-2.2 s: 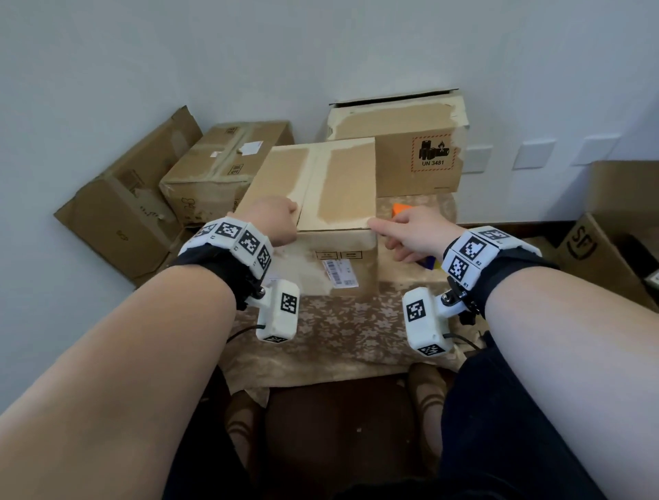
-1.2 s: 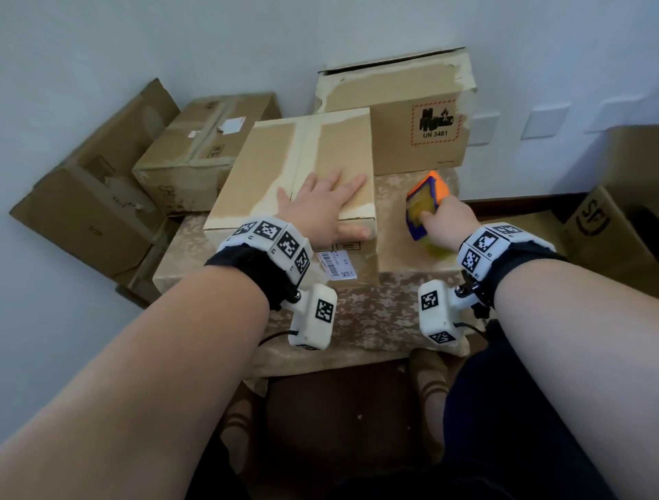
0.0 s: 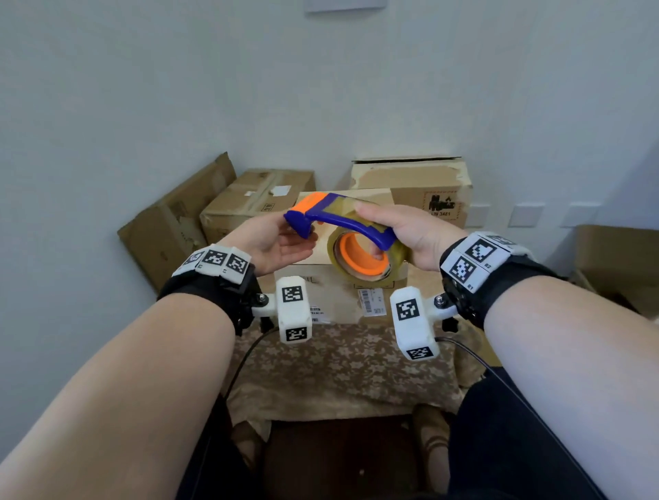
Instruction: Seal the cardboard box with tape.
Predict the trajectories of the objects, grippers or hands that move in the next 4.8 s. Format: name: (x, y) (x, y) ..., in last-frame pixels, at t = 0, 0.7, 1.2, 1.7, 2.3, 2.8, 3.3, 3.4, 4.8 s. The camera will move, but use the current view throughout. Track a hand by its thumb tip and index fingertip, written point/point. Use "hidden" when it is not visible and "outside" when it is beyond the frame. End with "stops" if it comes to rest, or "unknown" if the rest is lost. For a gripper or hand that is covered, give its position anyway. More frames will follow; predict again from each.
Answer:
orange and blue tape dispenser: (350, 235) (353, 239) (366, 244) (354, 246) (348, 248) (335, 258) (328, 254) stops
cardboard box with shipping labels and pale seam: (338, 270) (338, 270) (338, 270) (338, 270) (338, 270) (338, 270) (338, 270) (338, 270) (332, 255)
left hand: (295, 213)/(310, 228) (249, 229)/(253, 234) (264, 248)/(268, 258) (266, 254)/(266, 266) (265, 261)/(264, 274) (265, 265)/(267, 279) (267, 270)/(270, 284) (268, 271)/(271, 285) (267, 244)/(294, 267)
right hand: (351, 206)/(354, 227) (352, 201)/(355, 217) (354, 214)/(375, 227) (345, 214)/(367, 224) (342, 220)/(352, 230) (303, 239)/(337, 232) (319, 271)/(329, 234) (319, 271)/(329, 235) (321, 262)/(329, 231)

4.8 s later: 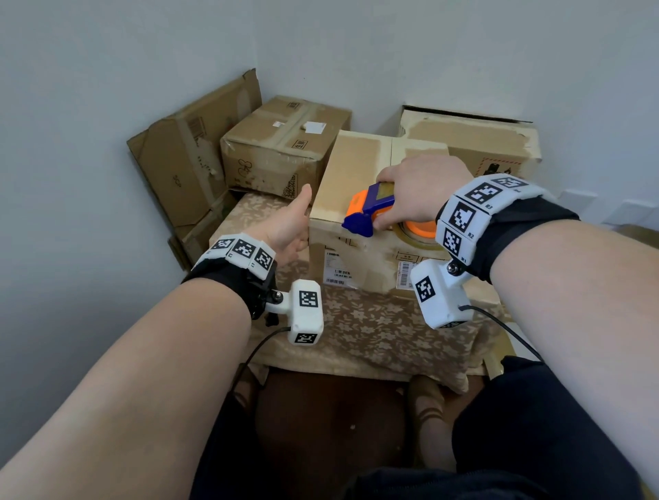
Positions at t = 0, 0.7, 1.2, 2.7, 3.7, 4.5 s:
orange and blue tape dispenser: (381, 209) (402, 210) (416, 205) (467, 213) (404, 207) (469, 216)
cardboard box with shipping labels and pale seam: (377, 213) (374, 215) (384, 216) (382, 210) (357, 204) (361, 199)
left hand: (309, 187)/(331, 220) (345, 249)/(350, 210) (343, 231)/(346, 208) (361, 233)/(370, 190) (332, 228)/(341, 184) (339, 228)/(346, 181)
right hand: (371, 220)/(383, 185) (388, 167)/(395, 177) (422, 162)/(432, 186) (465, 175)/(493, 196) (405, 162)/(415, 192) (466, 184)/(484, 200)

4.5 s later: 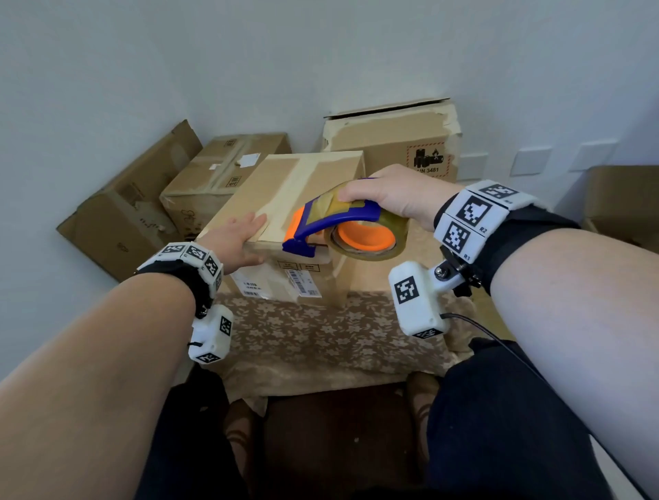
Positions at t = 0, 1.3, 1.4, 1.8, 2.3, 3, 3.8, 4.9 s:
orange and blue tape dispenser: (346, 226) (355, 232) (356, 233) (360, 235) (407, 238) (392, 252) (391, 264) (420, 284)
cardboard box with shipping labels and pale seam: (288, 222) (286, 219) (287, 219) (290, 216) (303, 217) (303, 219) (308, 213) (321, 211)
left hand: (265, 257)/(263, 211) (304, 271)/(307, 208) (305, 271)/(308, 208) (311, 275)/(313, 208) (311, 274)/(310, 208) (339, 238)/(305, 213) (333, 237)/(323, 216) (339, 237)/(322, 206)
right hand: (333, 197)/(354, 207) (339, 205)/(366, 214) (341, 205)/(367, 216) (349, 206)/(370, 220) (396, 212)/(413, 227) (385, 221)/(403, 241) (396, 234)/(401, 255) (417, 255)/(433, 279)

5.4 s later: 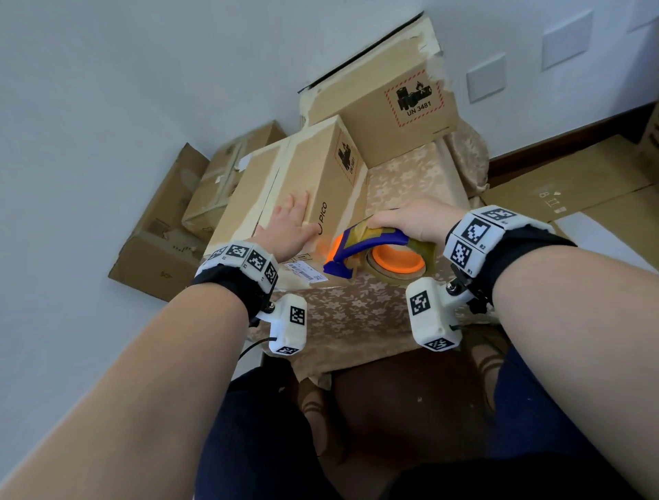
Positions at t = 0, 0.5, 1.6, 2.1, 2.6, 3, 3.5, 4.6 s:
orange and blue tape dispenser: (378, 250) (362, 236) (347, 230) (346, 228) (347, 264) (350, 225) (285, 144) (255, 190)
cardboard box with shipping labels and pale seam: (291, 201) (283, 206) (276, 211) (276, 211) (276, 213) (274, 214) (262, 220) (254, 230)
left hand: (319, 226)/(303, 190) (317, 228)/(304, 189) (319, 224)/(305, 189) (320, 223)/(305, 189) (321, 222)/(305, 190) (322, 224)/(307, 189) (291, 261)/(294, 203) (274, 235)/(287, 215)
right hand: (364, 220)/(397, 232) (352, 200)/(365, 199) (324, 191)/(347, 197) (328, 187)/(346, 192) (326, 218)/(345, 219) (342, 193)/(353, 201) (299, 143)/(308, 140) (305, 203)/(294, 206)

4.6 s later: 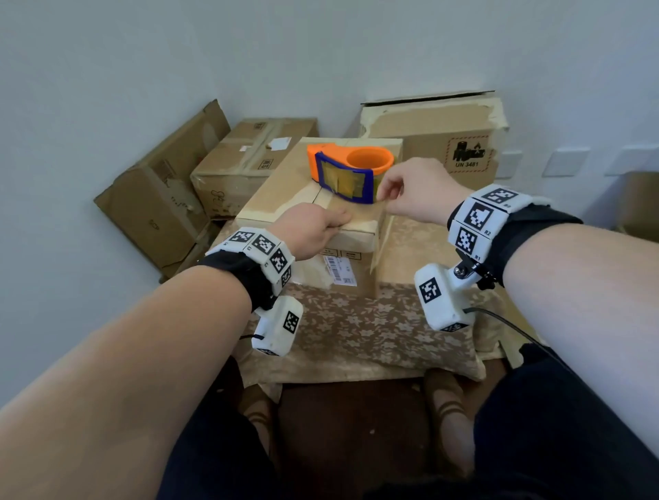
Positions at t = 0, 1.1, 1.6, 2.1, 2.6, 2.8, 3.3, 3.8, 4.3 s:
cardboard box with shipping labels and pale seam: (314, 211) (323, 215) (323, 217) (322, 217) (334, 215) (335, 216) (333, 213) (337, 216) (340, 221)
left hand: (336, 224)/(351, 209) (341, 242)/(369, 208) (343, 241)/(368, 207) (338, 234)/(364, 208) (363, 225)/(381, 209) (364, 223)/(387, 205) (364, 228)/(388, 206) (304, 245)/(300, 195) (280, 239)/(291, 222)
right hand: (389, 204)/(378, 203) (383, 269)/(368, 205) (370, 258)/(365, 205) (364, 241)/(359, 210) (385, 225)/(374, 210) (395, 251)/(380, 205) (393, 255)/(383, 200) (376, 236)/(395, 219) (323, 254)/(319, 228)

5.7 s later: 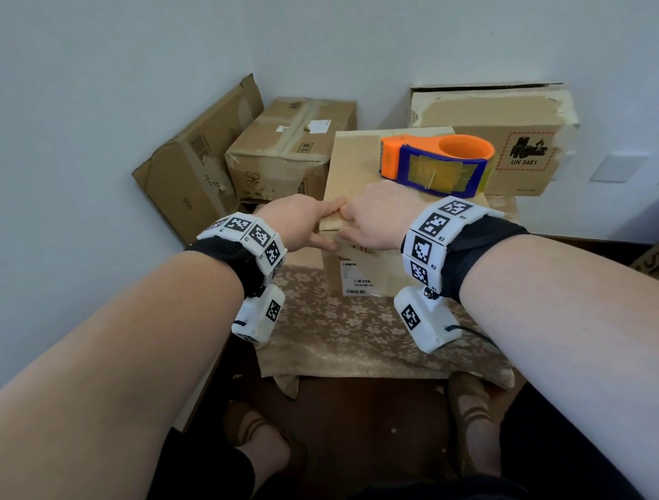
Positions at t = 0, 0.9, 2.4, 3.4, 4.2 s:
left hand: (337, 245)/(346, 195) (348, 215)/(343, 202) (343, 241)/(356, 190) (407, 223)/(390, 199) (420, 234)/(405, 193)
right hand: (334, 224)/(352, 220) (364, 205)/(362, 207) (358, 236)/(356, 199) (426, 209)/(428, 220) (425, 233)/(422, 211)

